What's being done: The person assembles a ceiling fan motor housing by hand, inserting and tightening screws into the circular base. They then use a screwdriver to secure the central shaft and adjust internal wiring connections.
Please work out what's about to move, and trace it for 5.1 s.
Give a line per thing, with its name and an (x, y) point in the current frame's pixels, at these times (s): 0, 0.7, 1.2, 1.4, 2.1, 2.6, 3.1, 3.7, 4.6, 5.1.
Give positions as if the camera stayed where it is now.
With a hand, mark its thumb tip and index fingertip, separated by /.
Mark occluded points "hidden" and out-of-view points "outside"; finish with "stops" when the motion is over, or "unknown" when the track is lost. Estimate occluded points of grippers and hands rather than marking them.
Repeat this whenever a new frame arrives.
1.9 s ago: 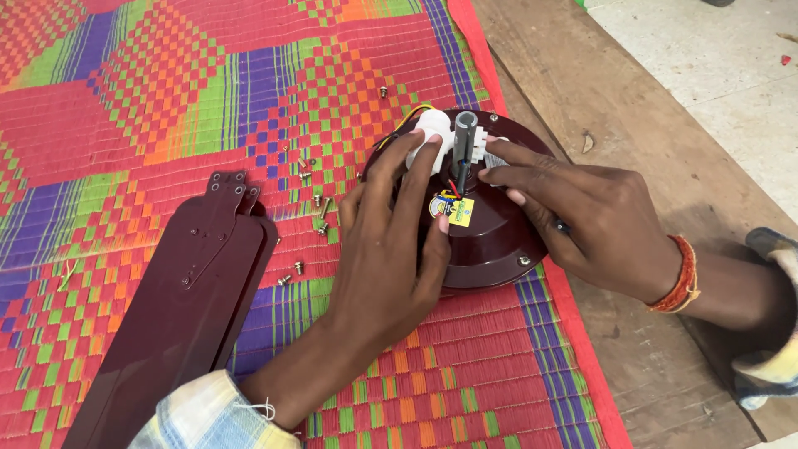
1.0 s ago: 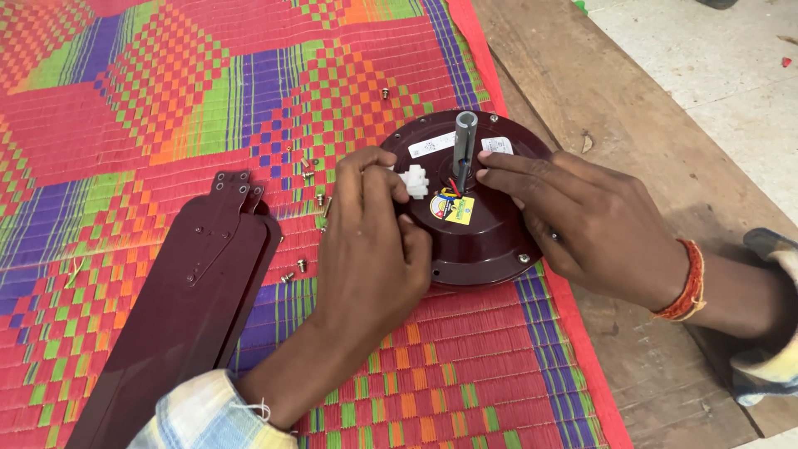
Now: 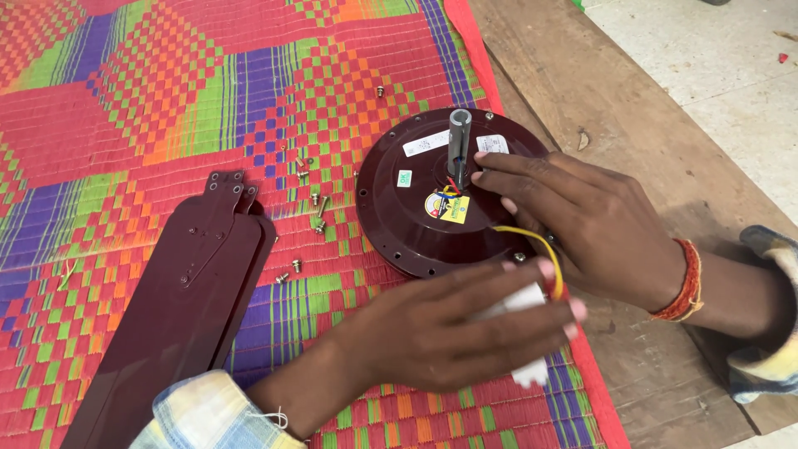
white capacitor with terminal block and wires: (524, 322) (445, 211) (426, 203) (413, 190) (425, 203) (417, 202) (418, 214) (420, 216) (424, 213) (421, 220)
small tester screwdriver: hidden (593, 223) (565, 245) (568, 238) (551, 193) (517, 200) (515, 197) (491, 238) (496, 235) (486, 246)
left hand: (518, 350)/(560, 330) (439, 228)/(472, 166) (425, 219)/(433, 159) (416, 203)/(418, 150) (422, 221)/(436, 151) (418, 211)/(431, 192) (419, 227)/(434, 208) (423, 234)/(442, 210) (438, 242)/(466, 189) (453, 244)/(461, 207)
right hand: (512, 218)/(485, 178) (528, 188)/(527, 185) (504, 244)/(527, 233) (505, 233)/(528, 229) (563, 199)/(527, 200) (523, 218)/(536, 194) (521, 213)/(513, 190) (511, 250)/(509, 232) (508, 247)/(505, 228) (511, 259)/(498, 236)

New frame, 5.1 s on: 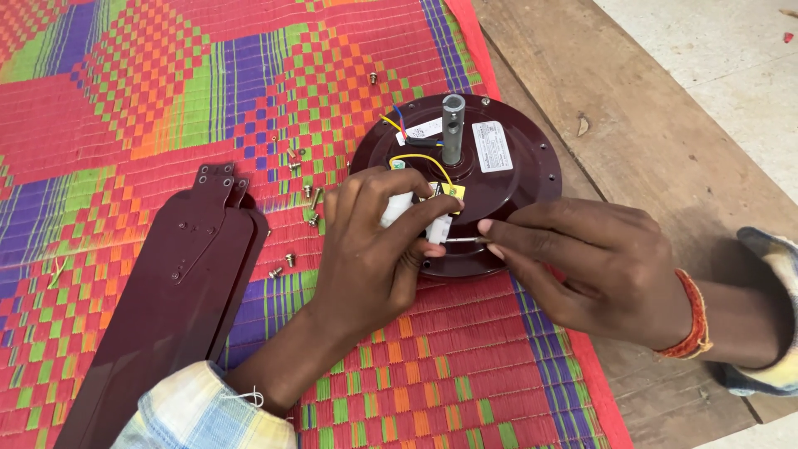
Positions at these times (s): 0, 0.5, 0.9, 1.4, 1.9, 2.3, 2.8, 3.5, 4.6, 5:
white capacitor with terminal block and wires: (410, 213) (410, 218) (407, 215) (399, 213) (391, 210) (391, 210) (382, 203) stops
small tester screwdriver: (478, 239) (472, 243) (474, 238) (479, 239) (490, 222) (475, 233) (487, 224) (488, 227) (476, 222) (483, 223)
left hand: (444, 237)/(451, 199) (450, 243)/(459, 204) (467, 248)/(468, 211) (456, 240)/(452, 228) (447, 229)/(444, 213) (446, 230)/(445, 216) (438, 219)/(437, 211) (438, 220)/(437, 214) (441, 220)/(441, 211) (442, 220)/(443, 209)
right hand: (503, 252)/(489, 229) (514, 252)/(496, 239) (510, 239)/(493, 230) (492, 261)/(497, 233) (501, 232)/(508, 209) (529, 231)/(509, 228) (497, 243)/(514, 214) (496, 251)/(511, 215) (502, 245)/(511, 225) (521, 231)/(514, 229)

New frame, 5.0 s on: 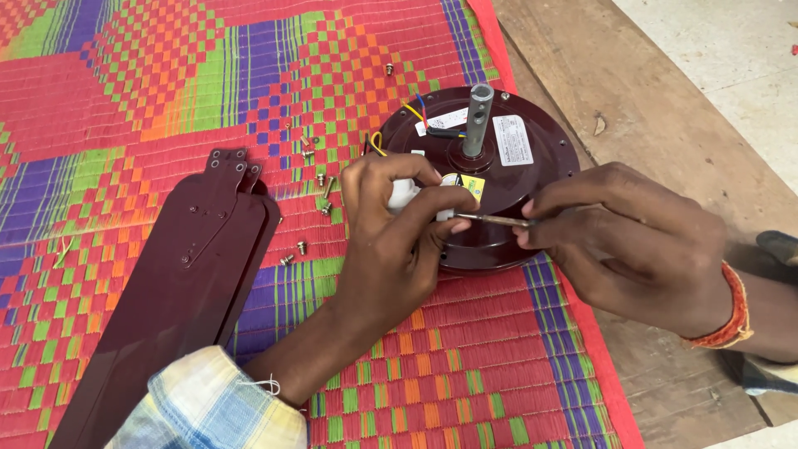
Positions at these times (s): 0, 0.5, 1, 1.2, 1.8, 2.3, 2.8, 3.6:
left hand: (462, 216)/(464, 206) (464, 223)/(476, 192) (470, 227)/(484, 212) (461, 216)/(475, 213) (455, 210)/(462, 201) stops
right hand: (543, 230)/(538, 228) (553, 226)/(541, 225) (552, 239)/(533, 234) (547, 251)/(525, 241) (509, 260)/(524, 214) (531, 233)/(521, 230) (528, 232)/(527, 224) (518, 245)/(528, 217)

